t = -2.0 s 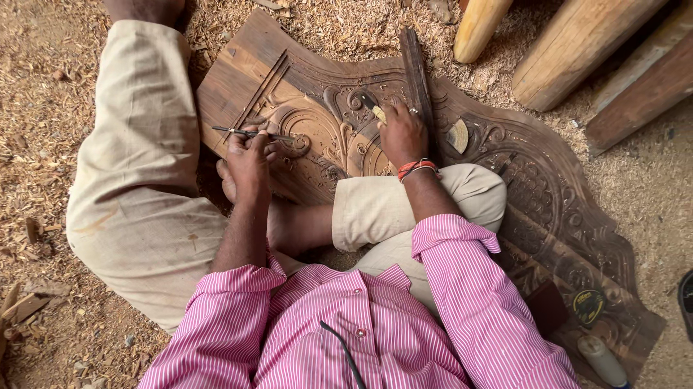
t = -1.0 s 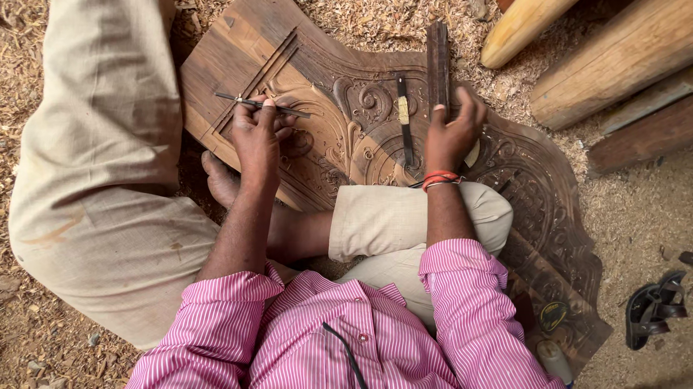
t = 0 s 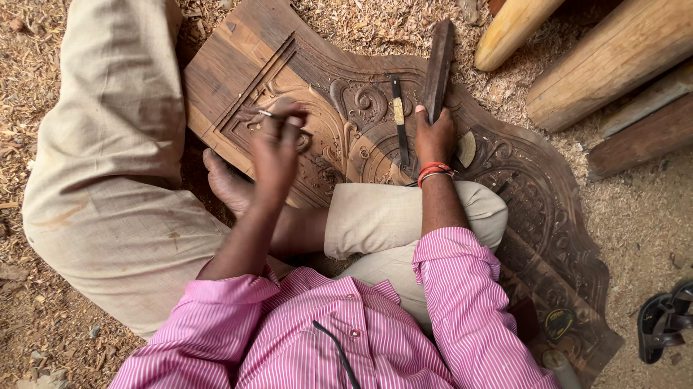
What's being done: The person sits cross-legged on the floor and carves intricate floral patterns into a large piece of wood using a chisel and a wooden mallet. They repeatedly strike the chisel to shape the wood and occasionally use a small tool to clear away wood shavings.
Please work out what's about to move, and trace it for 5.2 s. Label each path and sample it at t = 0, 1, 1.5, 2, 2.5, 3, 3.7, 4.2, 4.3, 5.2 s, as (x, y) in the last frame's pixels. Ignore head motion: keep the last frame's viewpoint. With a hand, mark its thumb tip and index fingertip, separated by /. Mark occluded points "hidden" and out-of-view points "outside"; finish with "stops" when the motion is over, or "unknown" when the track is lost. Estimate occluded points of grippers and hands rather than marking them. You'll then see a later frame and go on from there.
thin metal chisel: (284, 121) (347, 110) (349, 112) (349, 111) (349, 112) (352, 109) (346, 113) (347, 115) (348, 115) (344, 104)
dark wooden mallet stick: (436, 84) (448, 93) (397, 132) (416, 135) (392, 137) (409, 136) (413, 145) (432, 125) (473, 113) (407, 155)
left hand: (298, 122)/(304, 114) (356, 120)/(359, 112) (358, 122)/(355, 114) (358, 123)/(355, 112) (356, 123)/(354, 110) (357, 120)/(354, 114) (354, 126)/(353, 113) (346, 124)/(349, 113) (345, 126)/(349, 113) (347, 117)/(351, 103)
right hand: (419, 106)/(433, 114) (427, 96)/(424, 104) (378, 148)/(374, 146) (389, 151)/(385, 150) (381, 151)/(386, 144) (385, 155)/(392, 147) (389, 159)/(392, 151) (393, 153)/(403, 143) (405, 143)/(416, 137) (404, 118)/(417, 108)

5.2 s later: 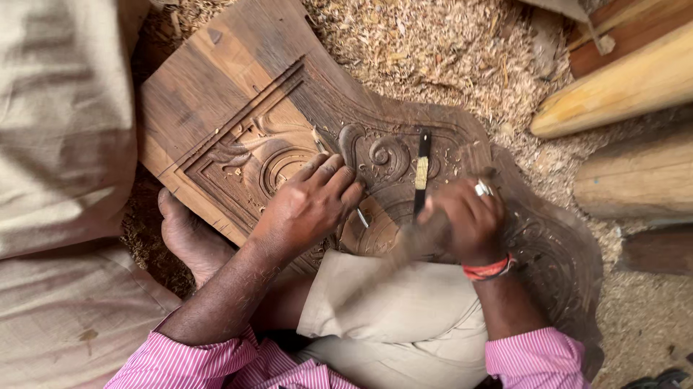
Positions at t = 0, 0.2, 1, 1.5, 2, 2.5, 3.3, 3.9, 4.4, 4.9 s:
thin metal chisel: (342, 182) (343, 181) (339, 181) (334, 178) (331, 181) (324, 182) (309, 183) (298, 188) (294, 174) (285, 168)
dark wooden mallet stick: (409, 244) (415, 259) (402, 231) (387, 230) (393, 269) (384, 265) (364, 255) (334, 268) (317, 252) (315, 249)
left hand: (343, 202)/(352, 182) (349, 198)/(353, 182) (339, 196)/(354, 176) (325, 192)/(341, 181) (318, 196)/(338, 182) (312, 196)/(323, 189) (308, 204)/(302, 190) (289, 190)/(303, 183) (281, 191)/(287, 180) (262, 175)/(285, 176)
right hand: (418, 210)/(438, 201) (419, 207)/(437, 200) (406, 221)/(435, 200) (419, 212)/(426, 202) (409, 227)/(418, 217) (410, 230)/(418, 212) (406, 229)/(398, 209) (373, 257)/(367, 223) (361, 268)/(352, 221) (352, 267)/(343, 223)

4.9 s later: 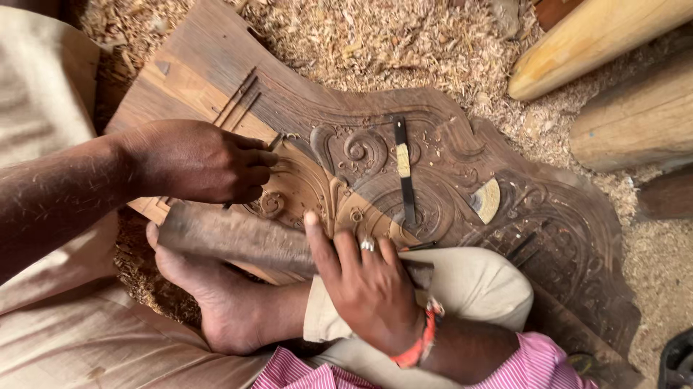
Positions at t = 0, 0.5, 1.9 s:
thin metal chisel: (253, 172) (224, 149) (227, 206)
dark wooden mallet stick: (287, 249) (337, 177) (413, 101)
left hand: (231, 184)/(256, 180) (238, 130)/(247, 128) (248, 209)/(236, 202)
right hand: (331, 258)/(308, 217) (367, 208)/(380, 164) (404, 138)/(437, 124)

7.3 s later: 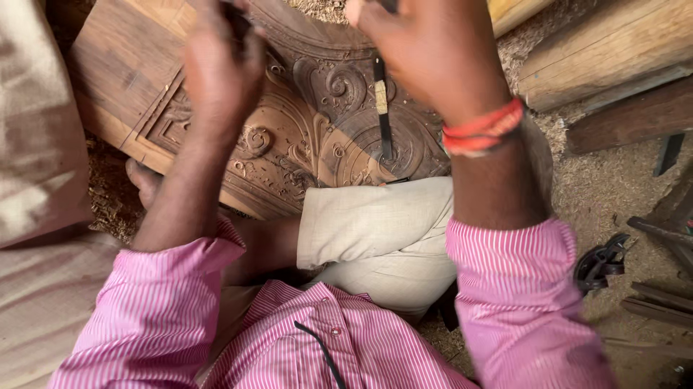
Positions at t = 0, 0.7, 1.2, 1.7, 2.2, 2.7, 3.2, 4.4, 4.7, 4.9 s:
thin metal chisel: (236, 19) (256, 32) (259, 31) (270, 31) (248, 54) (281, 88) (274, 190) (227, 157) (305, 45) (345, 26)
dark wooden mallet stick: (388, 5) (361, 30) (426, 45) (427, 46) (421, 69) (414, 66) (416, 72) (412, 51) (413, 55) (420, 61)
left hand: (257, 30)/(241, 10) (268, 45)/(242, 14) (267, 41)/(251, 16) (268, 41)/(260, 23) (271, 83)/(265, 70) (289, 115)/(283, 104) (274, 174)/(277, 160) (249, 164)/(232, 154) (311, 64)/(296, 54) (330, 34)/(327, 22)
right hand: (371, 26)/(409, 47) (332, 30)/(347, 21) (345, 35)/(368, 34) (370, 40)/(382, 31) (403, 79)/(409, 54) (400, 71)/(402, 64) (402, 67)/(405, 61) (395, 70)/(411, 51) (400, 69)/(412, 50) (406, 65)/(410, 61)

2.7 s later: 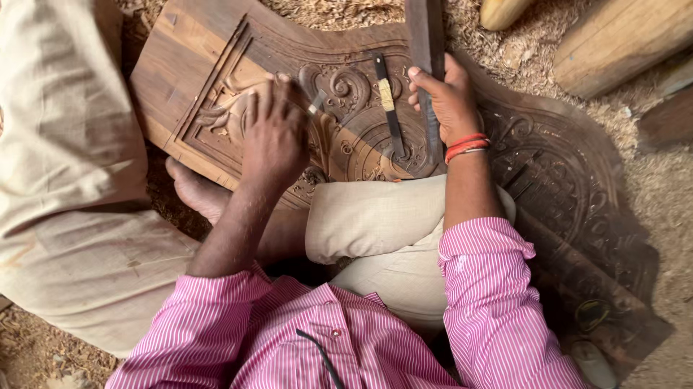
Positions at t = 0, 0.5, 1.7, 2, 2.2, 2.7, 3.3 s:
thin metal chisel: (298, 97) (295, 187) (249, 156) (316, 58) (354, 38) (342, 49) (352, 32)
dark wooden mallet stick: (428, 65) (431, 70) (426, 52) (425, 55) (433, 59) (451, 62) (441, 53)
left hand: (305, 120)/(301, 111) (293, 172)/(298, 162) (266, 161)/(254, 153) (321, 73)/(311, 67) (340, 46)/(339, 37) (339, 49)/(342, 39) (324, 41)/(337, 33)
right hand: (412, 71)/(417, 65) (414, 67)/(419, 62) (408, 71)/(427, 53) (411, 69)/(426, 51) (417, 65)/(424, 61) (435, 49)/(450, 28) (417, 62)/(438, 27)

